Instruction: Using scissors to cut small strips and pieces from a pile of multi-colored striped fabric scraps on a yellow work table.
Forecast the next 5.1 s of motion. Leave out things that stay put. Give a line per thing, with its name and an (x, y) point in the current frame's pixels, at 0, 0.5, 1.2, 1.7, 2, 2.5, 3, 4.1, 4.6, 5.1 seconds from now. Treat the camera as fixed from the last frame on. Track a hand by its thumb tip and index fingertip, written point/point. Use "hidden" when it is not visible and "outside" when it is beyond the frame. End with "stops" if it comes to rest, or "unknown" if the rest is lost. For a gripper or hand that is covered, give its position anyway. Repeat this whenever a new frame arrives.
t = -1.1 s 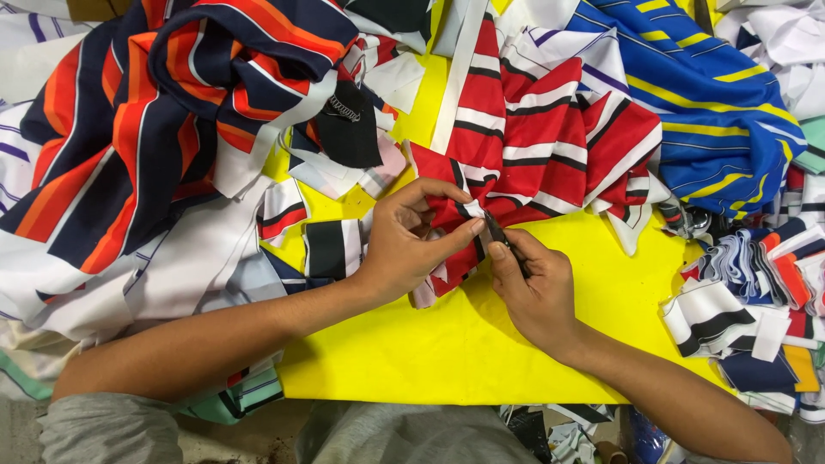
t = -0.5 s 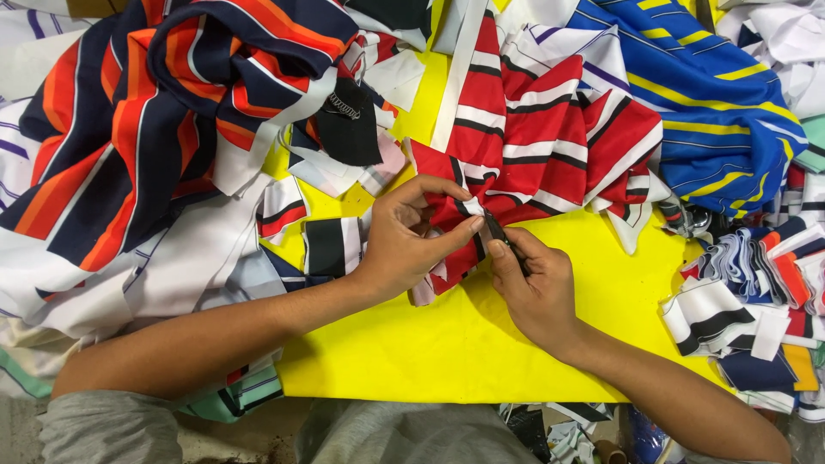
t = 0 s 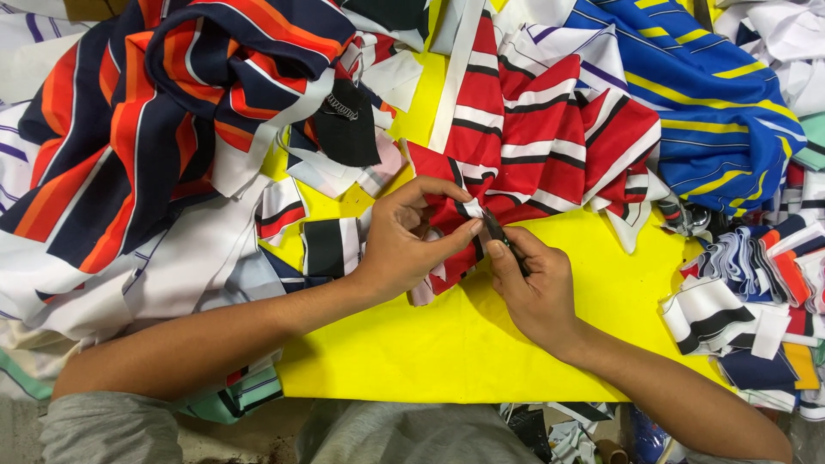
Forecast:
small black thread snips: (504, 240) (504, 239) (503, 240) (540, 218) (555, 209) (541, 210) (518, 230) (498, 235) stops
left hand: (477, 226)/(466, 196) (474, 226)/(468, 199) (474, 226)/(468, 197) (468, 209)/(466, 179) (473, 213)/(483, 183) (454, 196)/(467, 167) (472, 215)/(479, 181) (472, 206)/(465, 147) (475, 209)/(468, 160) (476, 210)/(466, 172)
right hand: (492, 244)/(476, 249) (492, 244)/(476, 249) (493, 245)/(476, 252) (544, 217)/(509, 226) (560, 204)/(527, 203) (546, 210)/(516, 203) (513, 235)/(492, 231) (510, 240)/(470, 244) (506, 229)/(483, 273) (501, 230)/(495, 280)

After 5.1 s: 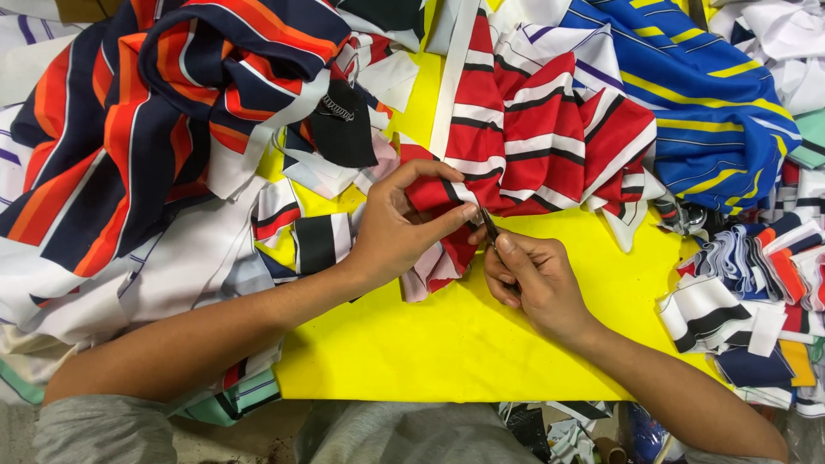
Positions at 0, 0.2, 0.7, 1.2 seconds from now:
right hand: (497, 231)/(492, 281) (500, 238)/(478, 269) (495, 244)/(475, 214) (496, 243)/(476, 217)

